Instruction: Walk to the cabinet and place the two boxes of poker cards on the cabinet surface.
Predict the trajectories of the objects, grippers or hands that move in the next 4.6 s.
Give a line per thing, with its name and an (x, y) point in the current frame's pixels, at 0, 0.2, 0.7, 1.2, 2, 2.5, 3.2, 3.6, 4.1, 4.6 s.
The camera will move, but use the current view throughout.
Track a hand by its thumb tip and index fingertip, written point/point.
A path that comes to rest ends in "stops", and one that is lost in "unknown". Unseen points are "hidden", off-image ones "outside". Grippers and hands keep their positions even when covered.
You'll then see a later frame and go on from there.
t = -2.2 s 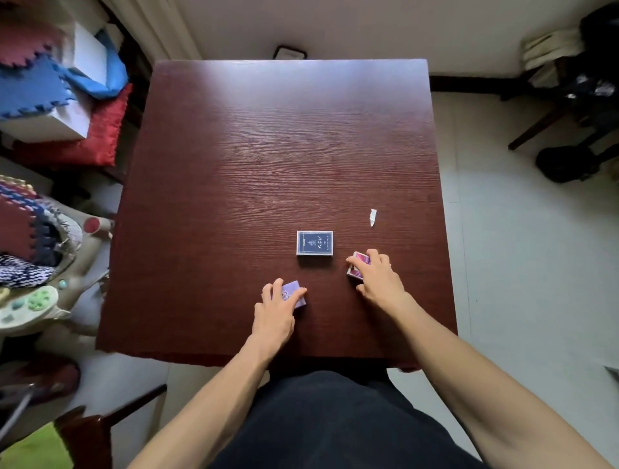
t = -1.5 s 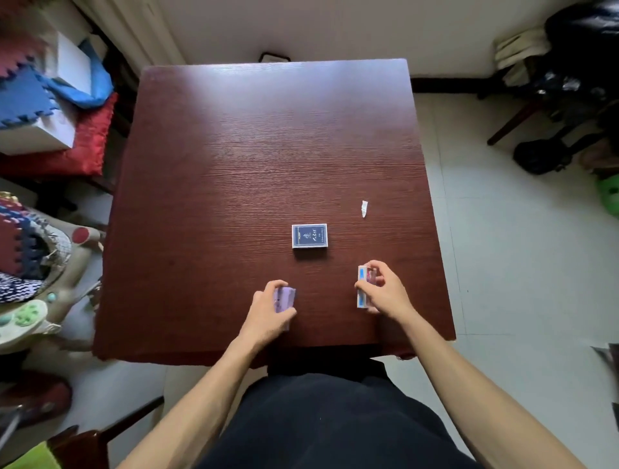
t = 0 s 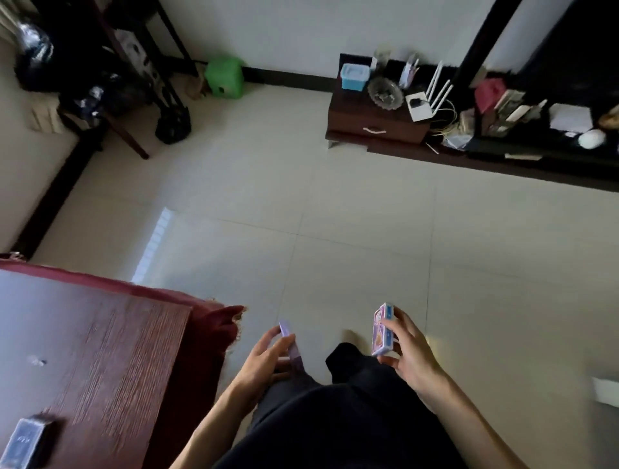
purple card box: (289, 342) (331, 309) (332, 214) (371, 129) (359, 42) (363, 3) (359, 41) (347, 80) (341, 99) (341, 101)
colorful pink card box: (383, 329) (414, 313) (421, 227) (436, 152) (422, 53) (413, 39) (392, 47) (371, 87) (356, 100) (355, 103)
left hand: (294, 339)/(292, 329) (336, 306)/(335, 298) (336, 212)/(333, 206) (375, 121)/(373, 121) (363, 36)/(360, 37) outside/(363, 0) (366, 34)/(360, 37) (352, 78)/(347, 74) (346, 101)/(341, 95) (346, 103)/(340, 96)
right hand: (381, 323)/(379, 310) (413, 305)/(412, 295) (422, 214)/(422, 214) (439, 140)/(438, 136) (423, 33)/(421, 44) (415, 23)/(414, 29) (389, 39)/(391, 38) (367, 82)/(370, 80) (353, 100)/(356, 93) (352, 103)/(355, 96)

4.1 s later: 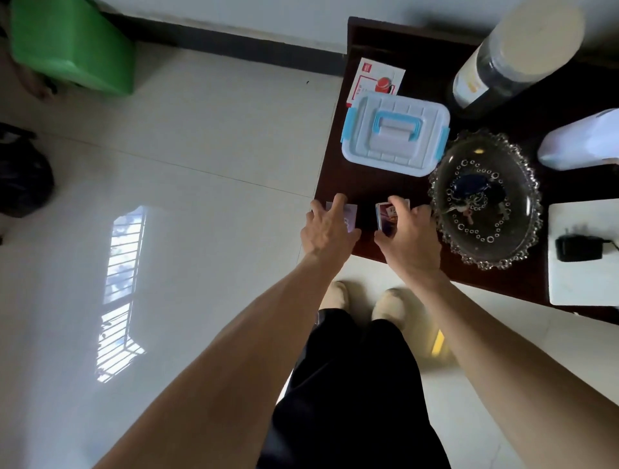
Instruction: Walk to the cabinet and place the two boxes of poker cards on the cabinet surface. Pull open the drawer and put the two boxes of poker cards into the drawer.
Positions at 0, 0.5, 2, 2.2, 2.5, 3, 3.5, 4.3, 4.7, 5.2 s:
dark wooden drawer: hidden hidden (417, 261) (418, 267) (422, 274) (420, 275) (421, 275) (414, 288) (410, 294) (404, 308)
left hand: (356, 233)/(342, 204) (357, 227)/(343, 195) (393, 265)/(394, 261) (391, 273)/(391, 265) (383, 280)/(382, 281) (384, 283)/(378, 279) (382, 284)/(377, 280) (370, 315)/(370, 318) (364, 333)/(365, 337) (356, 357)/(358, 364)
right hand: (377, 235)/(391, 201) (374, 231)/(389, 199) (420, 300)/(427, 278) (416, 307)/(424, 283) (404, 324)/(419, 294) (499, 321)/(475, 330) (490, 313)/(474, 324) (478, 344)/(461, 355) (471, 362)/(456, 375) (457, 388)/(444, 401)

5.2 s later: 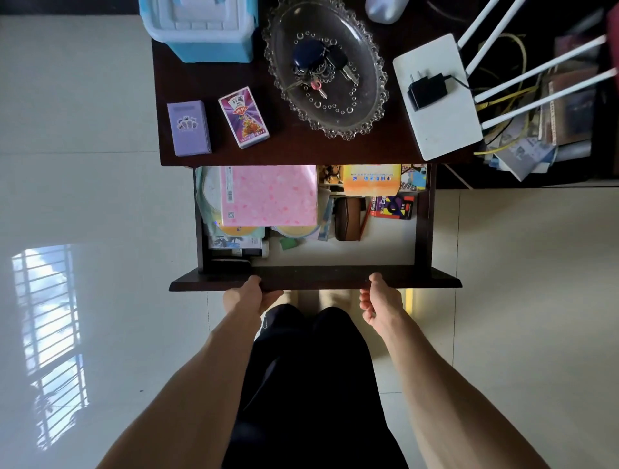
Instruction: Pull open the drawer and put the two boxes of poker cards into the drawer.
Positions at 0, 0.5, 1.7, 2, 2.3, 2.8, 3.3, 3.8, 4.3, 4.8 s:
purple card box: (189, 129) (189, 129) (196, 130) (208, 169) (258, 227) (296, 257) (310, 255) (318, 253) (315, 252) (328, 257)
colorful pink card box: (244, 117) (244, 117) (243, 125) (259, 154) (312, 224) (372, 252) (389, 238) (393, 231) stops
left hand: (259, 282)/(263, 288) (254, 279)/(259, 299) (198, 162)/(192, 97) (219, 197)/(193, 134) (277, 245)/(238, 200) (320, 271)/(292, 249) (332, 266)/(302, 244) (337, 264)/(308, 236) (332, 269)/(307, 233) (337, 287)/(322, 215)
right hand: (371, 281)/(360, 296) (343, 272)/(341, 295) (252, 142)/(222, 94) (254, 184)/(254, 127) (290, 246)/(316, 203) (353, 251)/(383, 246) (374, 237)/(409, 231) (374, 232)/(409, 223) (374, 235)/(404, 221) (335, 279)/(336, 223)

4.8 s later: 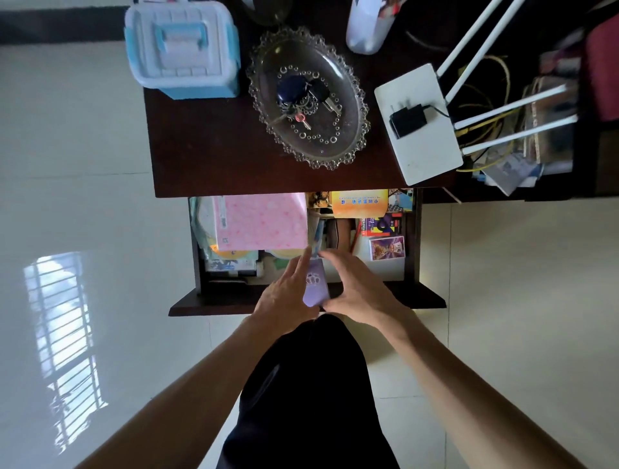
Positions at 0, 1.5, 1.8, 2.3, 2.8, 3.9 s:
purple card box: (315, 281) (375, 269) (379, 270) stops
left hand: (323, 312)/(308, 244) (309, 309)/(299, 296) stops
right hand: (321, 306)/(321, 251) (358, 280)/(386, 254) (365, 280)/(392, 251) (373, 272)/(399, 248) (365, 274)/(386, 246) unknown

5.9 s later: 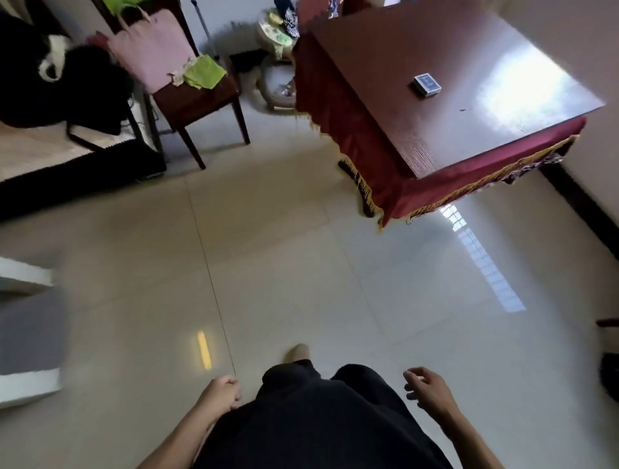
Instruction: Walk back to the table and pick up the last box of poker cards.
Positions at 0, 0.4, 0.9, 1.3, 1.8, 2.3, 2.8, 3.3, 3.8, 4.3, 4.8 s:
dark blue card box: (427, 85) (427, 85) (427, 85) (427, 85) (427, 85) (427, 85) (428, 84) (427, 90) (426, 96) (384, 110) (290, 157)
left hand: (239, 391)/(242, 398) (265, 264)/(267, 267) (248, 219)/(249, 225) (232, 151)/(233, 157) (308, 79)/(308, 83) (318, 71)/(317, 74) (333, 57)/(332, 60) (329, 57)/(328, 61) (328, 55)/(328, 59) (320, 64)/(318, 65) (339, 105)/(336, 106)
right hand: (407, 383)/(405, 386) (397, 319)/(402, 326) (356, 171)/(354, 176) (353, 160)/(350, 163) (356, 167)/(350, 173) (392, 92)/(389, 93) (426, 64)/(437, 78) (421, 65)/(437, 79) (418, 73)/(437, 86) (388, 83)/(390, 99) (298, 138)/(295, 145)

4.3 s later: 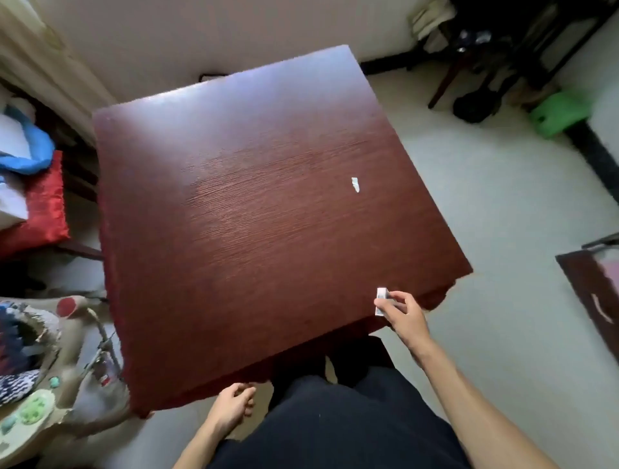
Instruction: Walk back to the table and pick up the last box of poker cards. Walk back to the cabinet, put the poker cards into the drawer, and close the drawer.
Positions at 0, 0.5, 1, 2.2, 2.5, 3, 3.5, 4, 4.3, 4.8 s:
dark blue card box: (382, 302) outside outside outside outside outside outside outside outside outside
left hand: (251, 395)/(253, 398) (359, 369)/(359, 374) (478, 413)/(471, 412) outside outside outside outside outside outside outside
right hand: (376, 302)/(385, 297) outside outside outside outside outside outside outside outside outside

